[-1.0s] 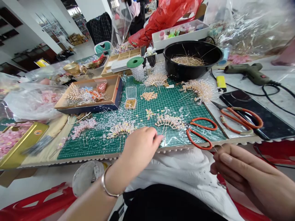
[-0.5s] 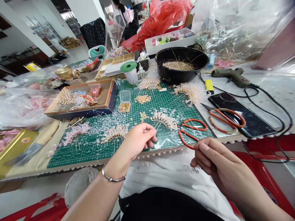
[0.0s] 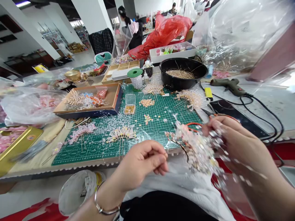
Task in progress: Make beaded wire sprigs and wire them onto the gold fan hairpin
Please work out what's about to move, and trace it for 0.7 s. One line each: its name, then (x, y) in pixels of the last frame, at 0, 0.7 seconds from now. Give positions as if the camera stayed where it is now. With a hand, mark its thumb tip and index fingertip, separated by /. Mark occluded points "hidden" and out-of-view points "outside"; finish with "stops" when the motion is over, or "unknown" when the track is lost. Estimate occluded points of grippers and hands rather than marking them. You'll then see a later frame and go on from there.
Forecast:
gold fan hairpin with beaded sprigs: (195, 148) (193, 203)
thin gold wire: (193, 148) (182, 159)
left hand: (167, 157)/(163, 160) (170, 206)/(172, 207)
right hand: (210, 122)/(208, 131) (182, 163)/(186, 177)

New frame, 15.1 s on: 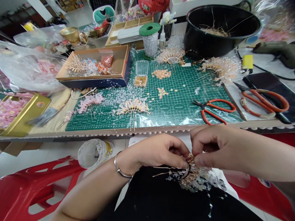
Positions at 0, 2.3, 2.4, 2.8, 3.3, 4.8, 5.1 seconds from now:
gold fan hairpin with beaded sprigs: (195, 174) (202, 167) (205, 167) (201, 166) (203, 156) (191, 110) (187, 109)
left hand: (193, 175)/(187, 164) (178, 151)/(180, 161) (179, 149)/(180, 157) (179, 148)/(179, 159) (176, 167)/(178, 184) (179, 119)/(175, 129) (173, 122)/(176, 121)
right hand: (191, 161)/(201, 163) (196, 148)/(207, 156) unknown

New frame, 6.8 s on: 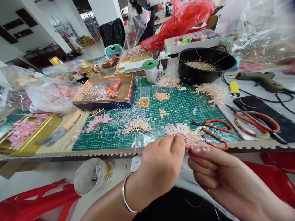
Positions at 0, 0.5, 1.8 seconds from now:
gold fan hairpin with beaded sprigs: (184, 134) (189, 136) (193, 140)
left hand: (177, 146)/(181, 138) (183, 146)/(184, 137) (183, 152)/(188, 145)
right hand: (194, 150)/(210, 164) (195, 161)/(195, 177) (197, 154)/(209, 167)

